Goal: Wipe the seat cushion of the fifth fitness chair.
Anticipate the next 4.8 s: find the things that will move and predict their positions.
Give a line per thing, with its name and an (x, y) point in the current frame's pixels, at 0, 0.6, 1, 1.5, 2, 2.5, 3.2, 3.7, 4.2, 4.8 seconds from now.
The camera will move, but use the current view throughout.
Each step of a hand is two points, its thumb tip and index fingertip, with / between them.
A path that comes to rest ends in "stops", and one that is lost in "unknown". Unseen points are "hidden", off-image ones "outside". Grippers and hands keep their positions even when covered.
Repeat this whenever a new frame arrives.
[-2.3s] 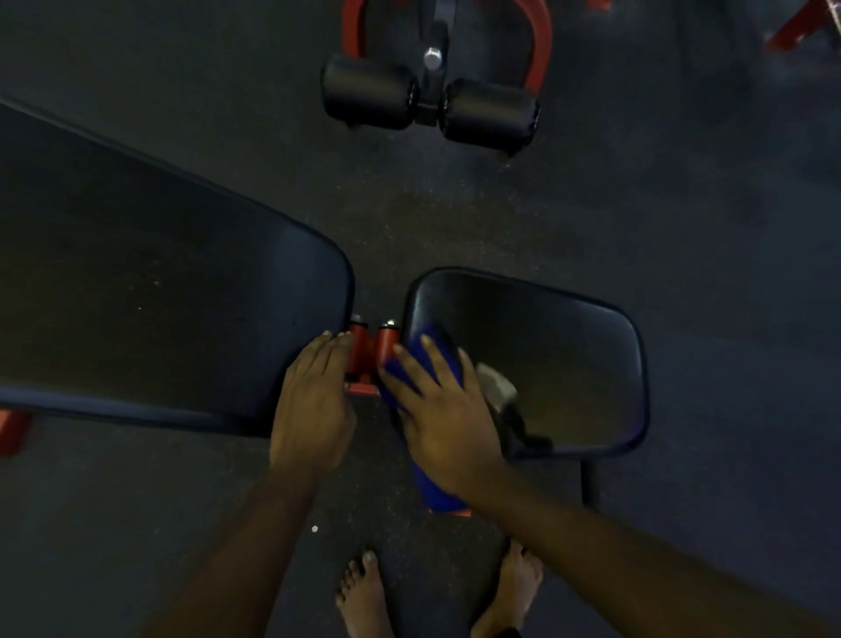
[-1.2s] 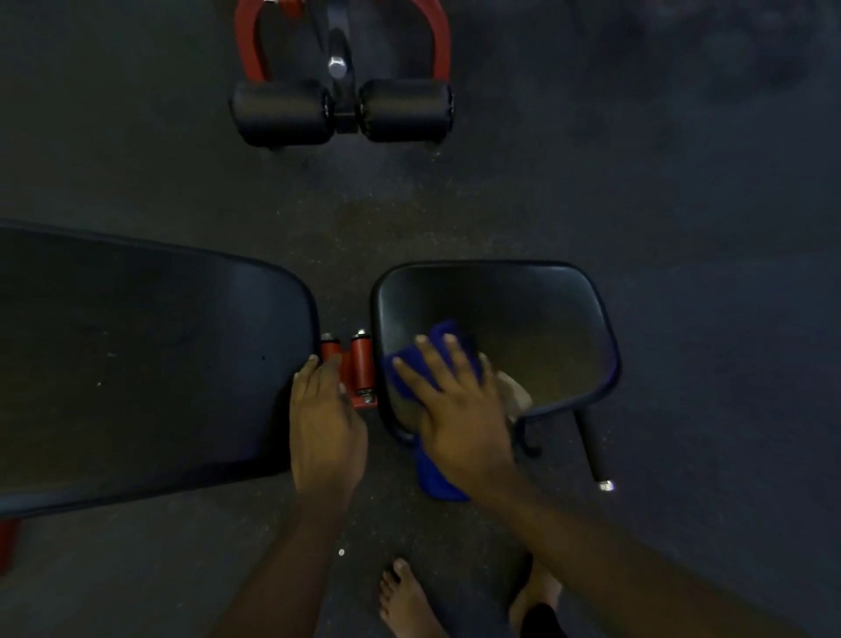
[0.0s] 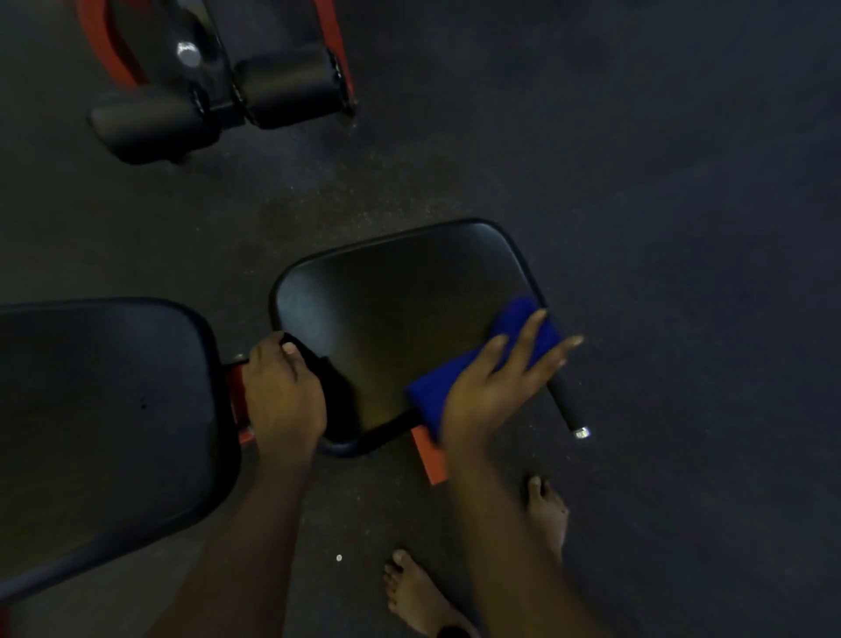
blue towel: (480, 368) (500, 266) (492, 254) (461, 245) (323, 323) (337, 414) (406, 408) (111, 536) (114, 369) (155, 340)
left hand: (282, 346)/(282, 338) (298, 350)/(276, 344) (294, 346)/(271, 339) (273, 349)/(303, 344) (218, 442)/(237, 422) (195, 501)/(216, 481) (237, 521)/(227, 491) outside outside outside
right hand: (495, 336)/(530, 313) (496, 213)/(498, 217) (460, 205)/(461, 204) (407, 218)/(412, 213) (276, 352)/(277, 345) (296, 454)/(295, 430) (448, 422)/(368, 446) (83, 482)/(75, 396) (68, 337)/(81, 288) (126, 298)/(146, 267)

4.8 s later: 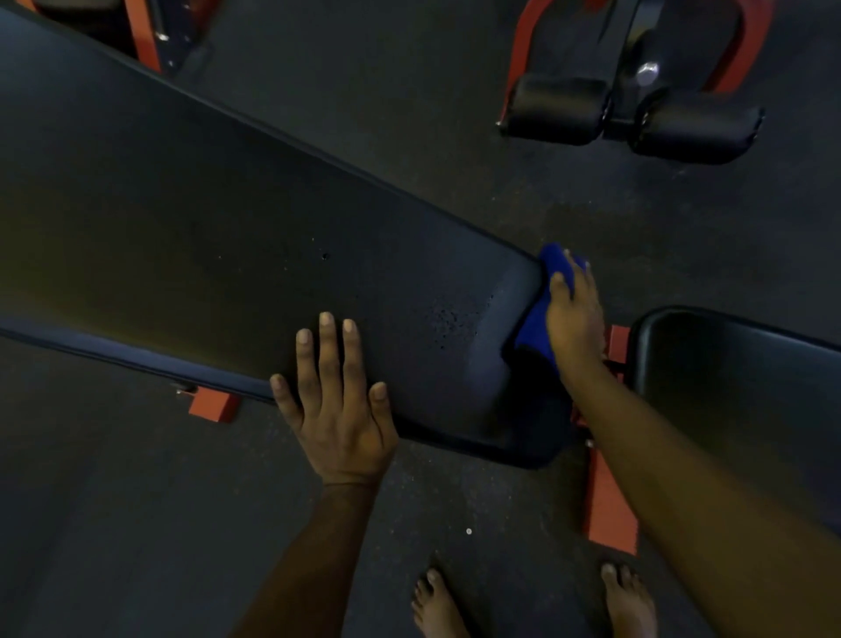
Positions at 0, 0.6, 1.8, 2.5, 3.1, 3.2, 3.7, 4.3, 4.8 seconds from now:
blue towel: (545, 309) (501, 348) (421, 287) (554, 318) (312, 295) (348, 214) (319, 278) (300, 267) (211, 280)
left hand: (374, 368)/(338, 320) (260, 328)/(212, 275) (254, 303)/(219, 251) (260, 309)/(226, 257) (90, 244)/(69, 183) (98, 245)/(76, 185) (105, 248)/(86, 192) outside outside
right hand: (561, 272)/(572, 251) (485, 323)/(493, 276) (406, 262)/(416, 212) (563, 291)/(582, 282) (291, 258)/(319, 208) (327, 177)/(354, 140) (301, 238)/(327, 192) (284, 227)/(316, 185) (192, 247)/(214, 194)

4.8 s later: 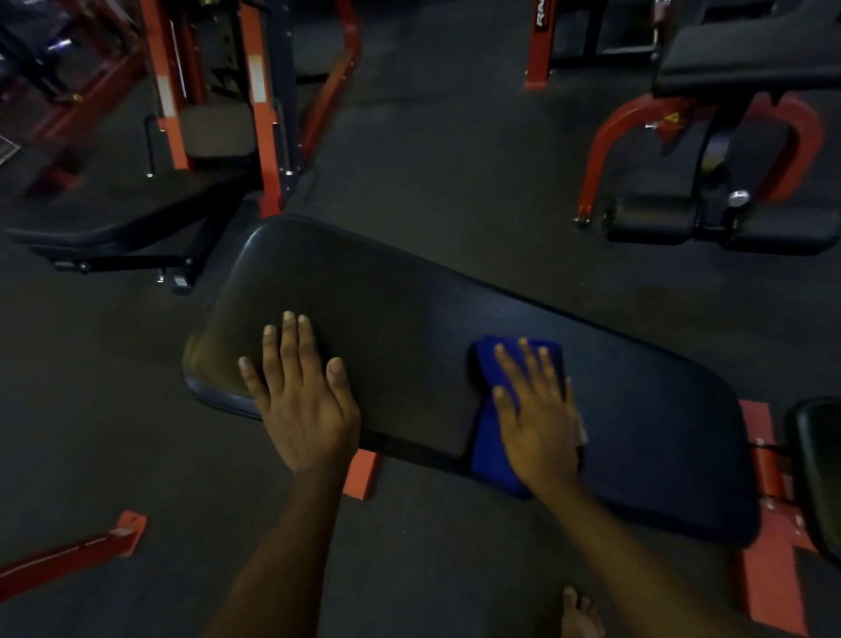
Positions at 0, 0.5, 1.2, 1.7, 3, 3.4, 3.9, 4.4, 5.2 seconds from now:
blue towel: (515, 412) (428, 404) (389, 306) (330, 305) (420, 439) (415, 437) (600, 486) (727, 525) (736, 442)
left hand: (325, 356)/(297, 320) (204, 335)/(176, 315) (202, 338)/(197, 314) (122, 333)/(194, 322) (209, 335)/(255, 324) (351, 378)/(369, 368) (519, 439)/(527, 413) (656, 420)/(652, 398) (679, 357)/(652, 352)
right hand: (502, 390)/(504, 350) (410, 387)/(404, 340) (371, 287)/(382, 249) (312, 288)/(323, 248) (436, 423)/(475, 412) (440, 426)/(487, 433) (639, 490)/(681, 511) (762, 519)/(774, 536) (743, 415)/(750, 400)

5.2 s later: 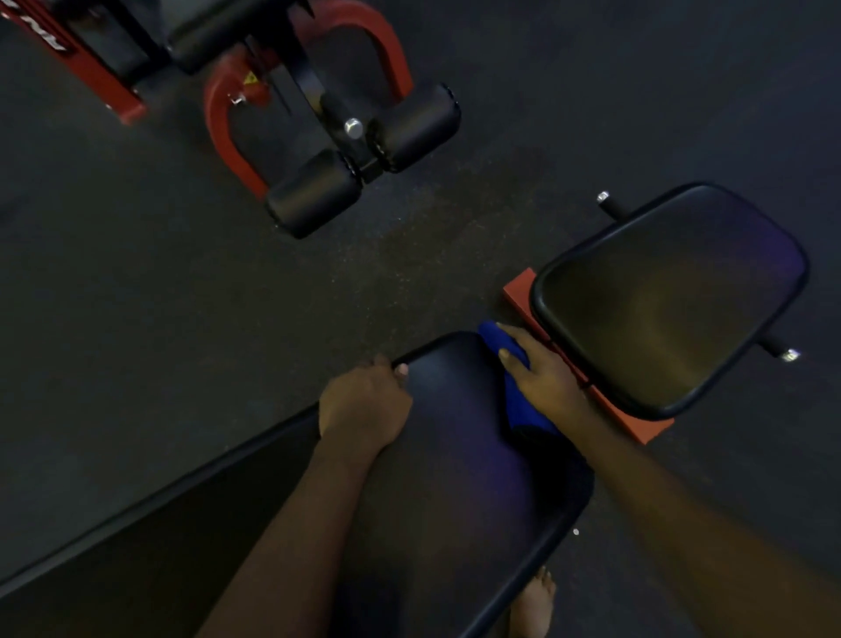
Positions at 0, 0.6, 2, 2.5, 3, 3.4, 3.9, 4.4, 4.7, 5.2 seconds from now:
blue towel: (516, 381) (433, 357) outside outside outside outside outside outside outside hidden
left hand: (401, 364)/(382, 369) (293, 401)/(285, 422) outside outside unknown
right hand: (500, 353)/(497, 328) (389, 344)/(401, 336) outside outside outside outside outside outside outside unknown

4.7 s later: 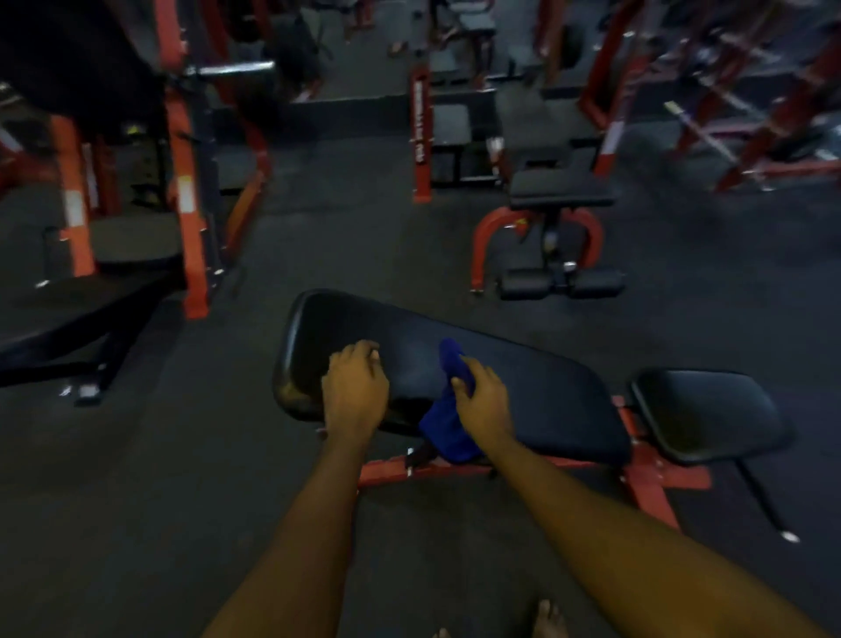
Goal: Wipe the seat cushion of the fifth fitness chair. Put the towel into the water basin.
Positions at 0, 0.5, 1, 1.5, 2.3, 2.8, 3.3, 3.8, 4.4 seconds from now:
blue towel: (451, 408) (785, 434) outside outside outside outside outside outside outside
left hand: (370, 355)/(373, 348) (809, 372)/outside outside outside outside outside outside outside outside
right hand: (456, 382)/(463, 360) (819, 427)/outside outside outside outside outside outside outside outside

